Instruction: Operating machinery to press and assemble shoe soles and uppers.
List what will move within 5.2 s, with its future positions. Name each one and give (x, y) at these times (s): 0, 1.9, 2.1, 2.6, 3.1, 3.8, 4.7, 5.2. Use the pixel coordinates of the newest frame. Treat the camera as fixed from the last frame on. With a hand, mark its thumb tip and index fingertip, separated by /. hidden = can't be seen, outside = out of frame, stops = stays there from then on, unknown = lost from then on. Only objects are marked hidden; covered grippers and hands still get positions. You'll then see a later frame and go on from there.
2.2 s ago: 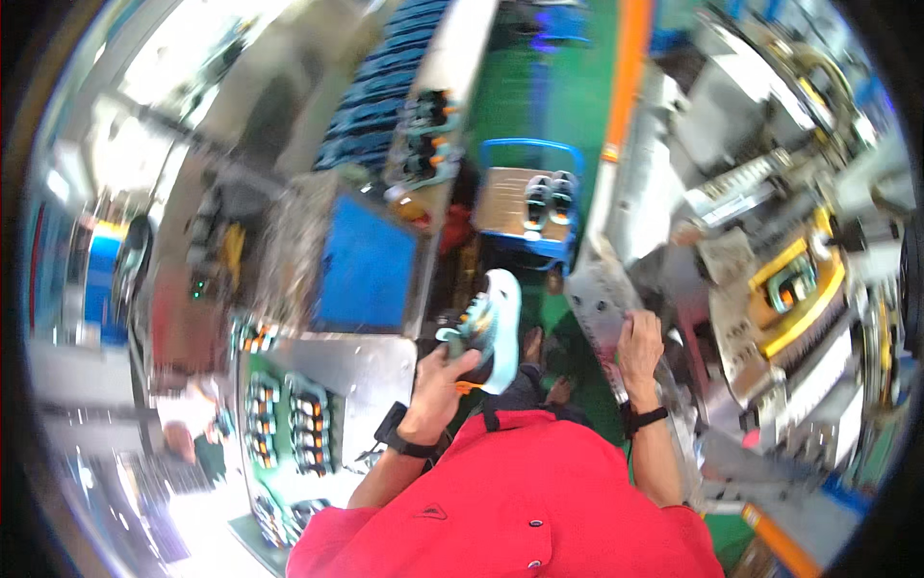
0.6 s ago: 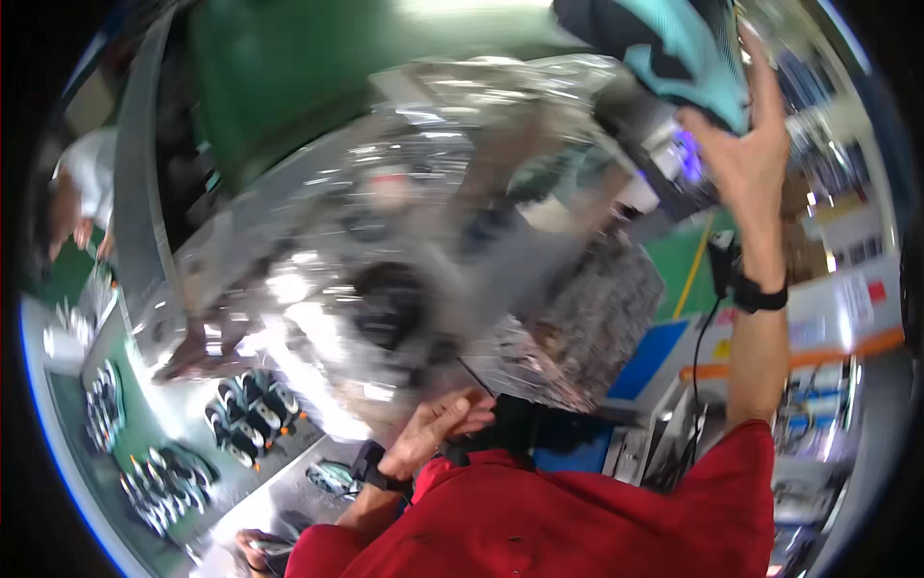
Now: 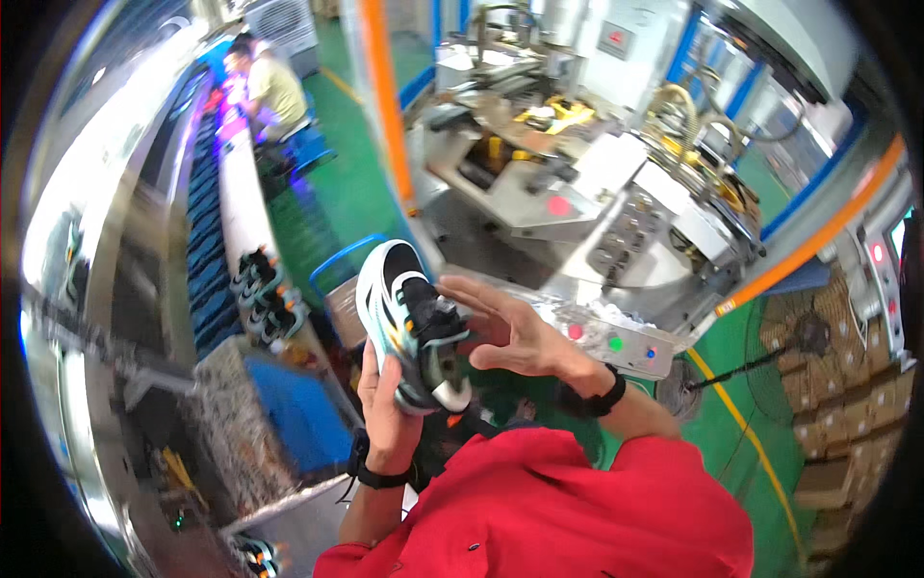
black and aqua sneaker: (414, 329) (589, 175) (589, 174) (589, 174) hidden hidden hidden hidden
black and aqua sneaker: hidden (415, 309) (428, 369) (408, 526) outside outside hidden hidden
black and aqua sneaker: hidden hidden hidden hidden hidden hidden (490, 294) (711, 246)
left hand: (389, 358)/(391, 321) (419, 335)/(404, 324) (432, 386)/(418, 382) (410, 531)/(408, 531) outside outside (461, 327)/(462, 299) (655, 214)/(629, 203)
right hand: (464, 361)/(442, 285) (586, 176)/(598, 170) (531, 268)/(527, 261) (422, 277)/(417, 273) unknown

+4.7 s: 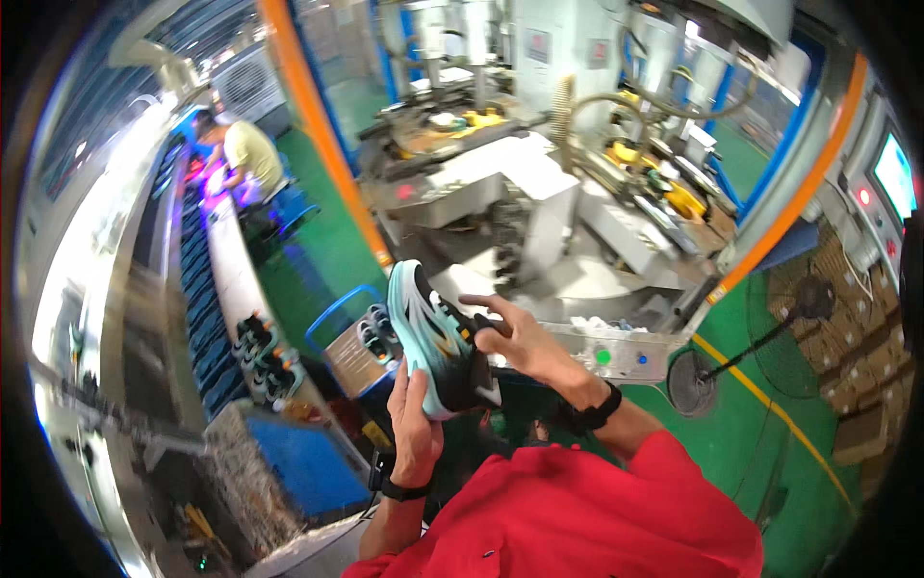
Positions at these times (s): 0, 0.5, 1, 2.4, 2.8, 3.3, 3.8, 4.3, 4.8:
black and aqua sneaker: (437, 340) (690, 242) (679, 203) (539, 210) hidden hidden hidden hidden hidden
black and aqua sneaker: hidden (617, 191) (577, 197) (405, 568) outside hidden hidden hidden hidden
black and aqua sneaker: hidden hidden hidden (122, 531) (122, 531) (108, 504) (280, 422) (549, 279) (721, 285)
left hand: (424, 370)/(427, 342) (630, 218)/(604, 211) (576, 206)/(572, 207) (410, 569)/(414, 569) outside outside (262, 470)/(274, 432) (529, 301)/(511, 268) (639, 208)/(619, 204)
right hand: (469, 341)/(466, 300) (693, 262)/(707, 244) (690, 212)/(698, 199) (400, 307)/(393, 305) unknown

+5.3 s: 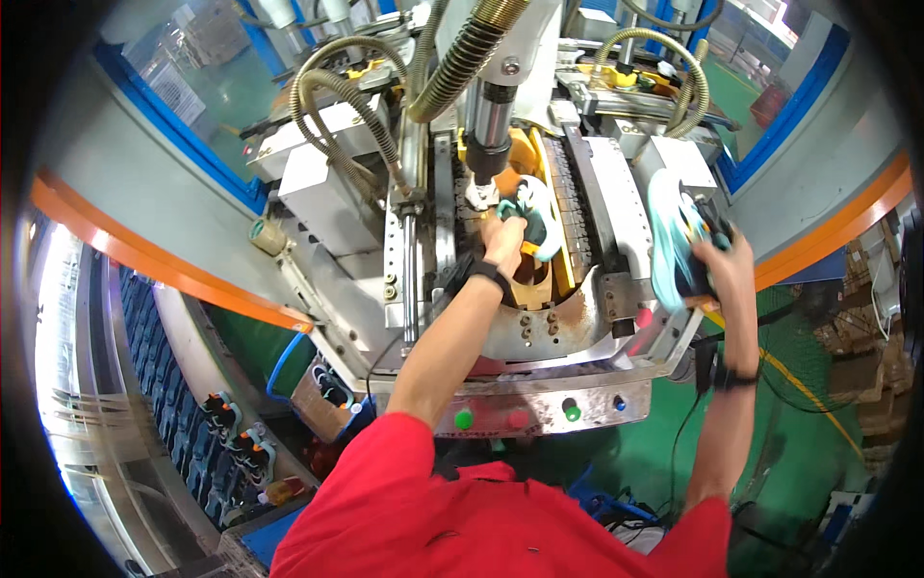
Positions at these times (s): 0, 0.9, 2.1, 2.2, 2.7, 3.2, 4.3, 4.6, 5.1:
black and aqua sneaker: (683, 238) (457, 242) hidden hidden hidden hidden hidden hidden hidden
black and aqua sneaker: (530, 217) (331, 503) outside outside outside stops
black and aqua sneaker: hidden hidden hidden hidden hidden (233, 568) (683, 330) (532, 220) (444, 207)
black and aqua sneaker: hidden hidden hidden hidden hidden hidden (501, 196) (447, 313) (306, 490)
left hand: (521, 224)/(516, 217) (350, 524)/(348, 511) outside outside outside outside/(247, 559) (510, 221)/(488, 201) (425, 334)/(428, 318) (317, 522)/(306, 510)
right hand: (698, 255)/(712, 236) (418, 381)/(414, 375) unknown

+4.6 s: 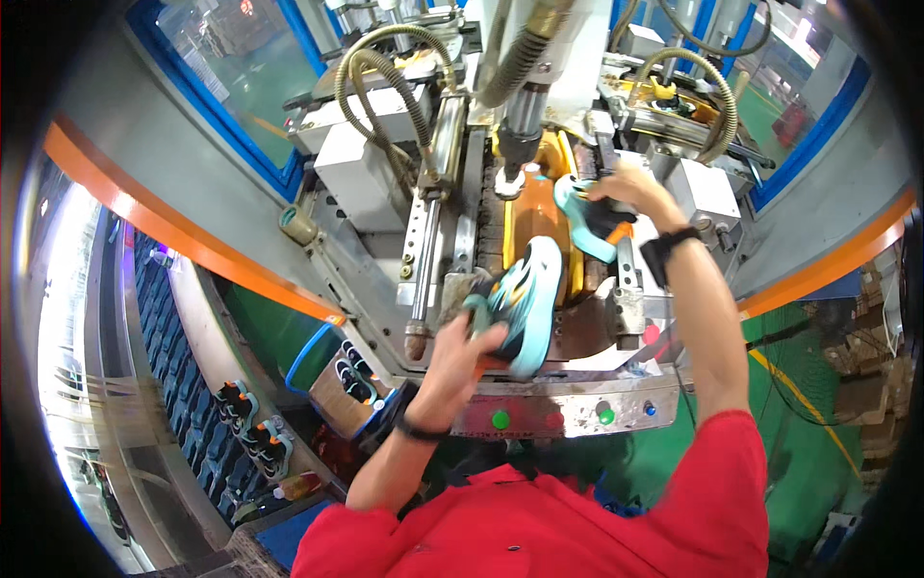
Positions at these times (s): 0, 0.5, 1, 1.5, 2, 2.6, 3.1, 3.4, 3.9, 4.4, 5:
black and aqua sneaker: hidden hidden hidden hidden hidden hidden hidden (707, 269) (569, 195) (545, 274) (362, 518)
black and aqua sneaker: (592, 217) (509, 200) (522, 240) hidden hidden hidden hidden hidden hidden hidden hidden
black and aqua sneaker: (520, 306) (336, 503) outside outside outside hidden hidden hidden hidden hidden hidden
black and aqua sneaker: hidden hidden hidden hidden hidden hidden outside (607, 434) (737, 362) (642, 218) (514, 232)
left hand: (500, 328)/(497, 311) (365, 531)/(349, 518) (434, 575)/(428, 569) outside outside outside (349, 568)/(350, 540) (574, 439)/(554, 390) (577, 215)/(553, 212) (535, 284)/(538, 281) (391, 535)/(383, 522)
right hand: (593, 196)/(610, 183) (499, 241)/(505, 218) (459, 379)/(449, 374) unknown

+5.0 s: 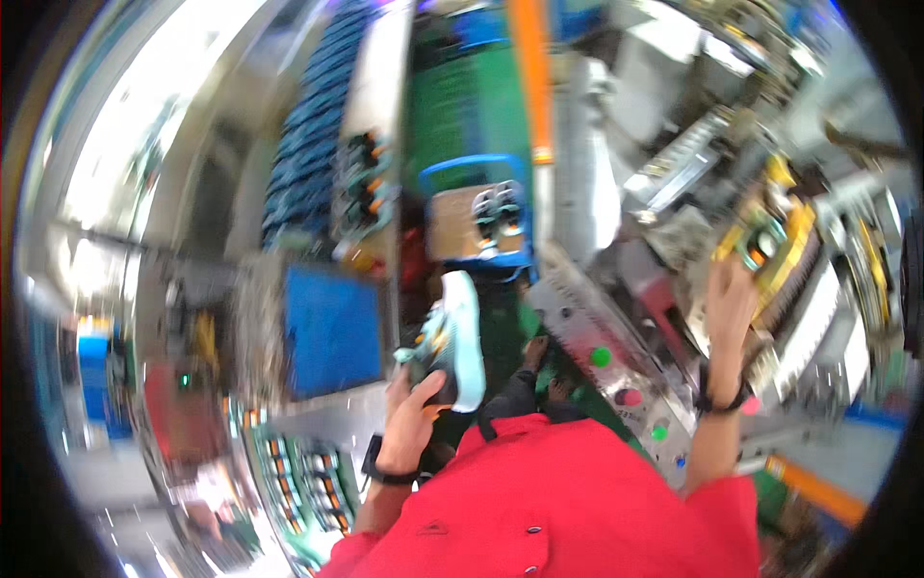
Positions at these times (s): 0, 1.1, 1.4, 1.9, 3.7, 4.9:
black and aqua sneaker: (449, 341) (320, 431) (312, 432) stops
black and aqua sneaker: hidden hidden (122, 357) (110, 303) (433, 239) (825, 435)
left hand: (439, 377)/(438, 357) (333, 429)/(328, 441) (278, 483)/(277, 476) (274, 476)/(268, 473) (269, 428)/(272, 443) (754, 251)/(750, 241)
right hand: (716, 269)/(716, 267) (114, 328)/(106, 339) (117, 346)/(110, 364) (108, 301)/(101, 311) (480, 308)/(464, 266) (823, 447)/(835, 444)

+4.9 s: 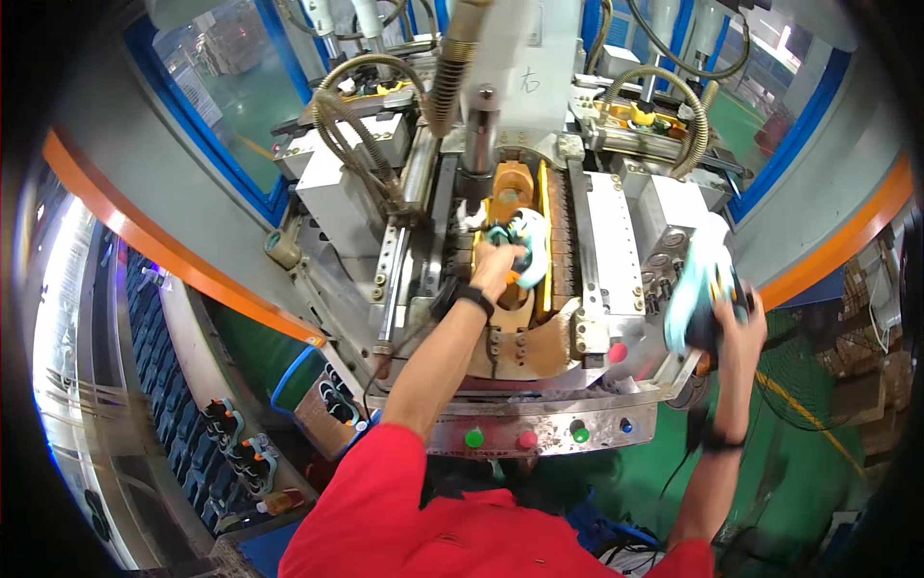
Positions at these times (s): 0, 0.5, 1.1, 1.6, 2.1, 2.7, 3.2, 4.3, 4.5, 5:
black and aqua sneaker: (521, 246) (351, 440) outside outside outside outside stops
black and aqua sneaker: (707, 296) (529, 234) (515, 243) hidden hidden hidden hidden hidden hidden hidden
black and aqua sneaker: hidden hidden hidden hidden hidden (114, 489) (242, 565) stops
left hand: (513, 251)/(506, 246) (359, 490)/(348, 461) outside/(425, 576) outside outside outside outside outside outside outside
right hand: (716, 305)/(729, 285) (526, 206)/(545, 193) (463, 403)/(456, 399) (202, 546)/(194, 548) unknown

